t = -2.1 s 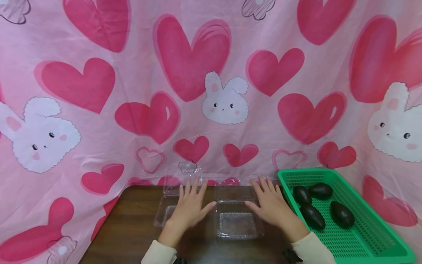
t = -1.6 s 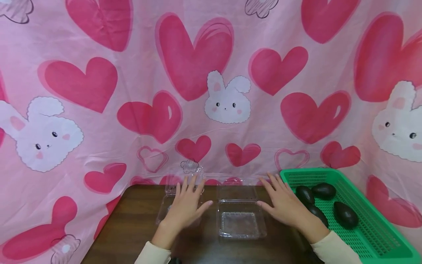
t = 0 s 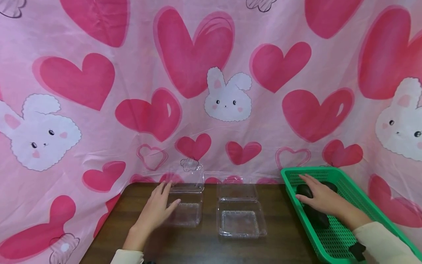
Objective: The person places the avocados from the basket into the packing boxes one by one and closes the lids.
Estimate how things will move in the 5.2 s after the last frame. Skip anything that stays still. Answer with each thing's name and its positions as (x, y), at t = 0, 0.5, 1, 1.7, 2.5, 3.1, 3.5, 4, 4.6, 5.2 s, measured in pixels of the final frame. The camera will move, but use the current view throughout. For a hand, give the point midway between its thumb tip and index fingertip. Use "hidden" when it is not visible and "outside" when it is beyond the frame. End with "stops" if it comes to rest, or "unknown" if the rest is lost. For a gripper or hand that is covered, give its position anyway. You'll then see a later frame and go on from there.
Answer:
left hand: (174, 193) (162, 197) (156, 202) (154, 207) (157, 210) (159, 213) (159, 213) (160, 212) stops
right hand: (300, 188) (311, 190) (319, 191) (320, 202) (319, 206) (317, 211) stops

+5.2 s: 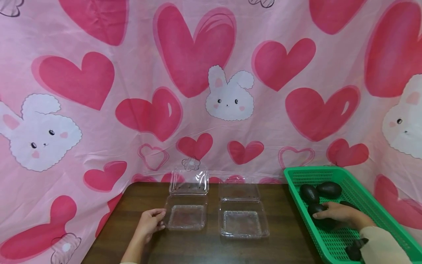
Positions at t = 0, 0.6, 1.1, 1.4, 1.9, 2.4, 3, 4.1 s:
dark avocado: (321, 216) (325, 214) (328, 208) (327, 201) (319, 193) (304, 189) (284, 184) (255, 189)
right hand: (322, 212) (325, 210) (330, 203) (327, 197) (318, 189) (301, 186) (282, 184) (250, 187)

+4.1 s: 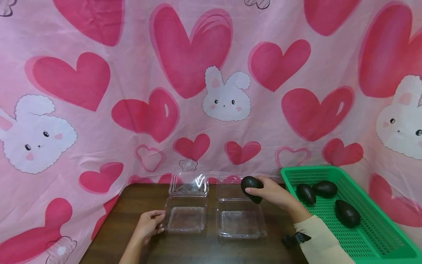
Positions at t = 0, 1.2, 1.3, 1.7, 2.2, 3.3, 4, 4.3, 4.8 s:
dark avocado: (252, 189) (221, 192) (220, 193) (212, 196) (199, 201) (183, 212) (178, 214) stops
right hand: (248, 187) (217, 191) (215, 192) (208, 193) (196, 198) (180, 211) (178, 212) stops

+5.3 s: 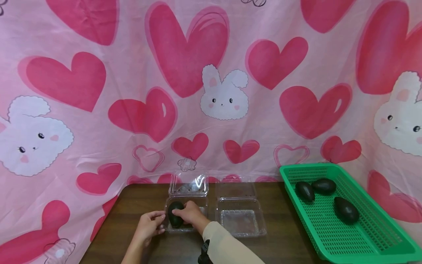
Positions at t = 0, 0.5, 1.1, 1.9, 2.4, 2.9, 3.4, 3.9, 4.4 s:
right hand: (176, 213) (179, 210) (185, 206) (207, 193) (231, 181) (254, 176) (279, 169) (295, 169) (315, 173)

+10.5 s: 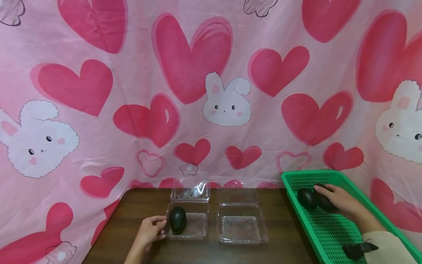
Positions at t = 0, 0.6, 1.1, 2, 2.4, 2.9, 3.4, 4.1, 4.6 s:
dark avocado: (325, 199) (308, 198) (294, 194) (268, 192) (255, 191) (241, 193) (231, 196) (216, 203) (207, 205)
right hand: (324, 187) (307, 186) (290, 183) (263, 182) (251, 182) (235, 184) (224, 188) (209, 194) (200, 198)

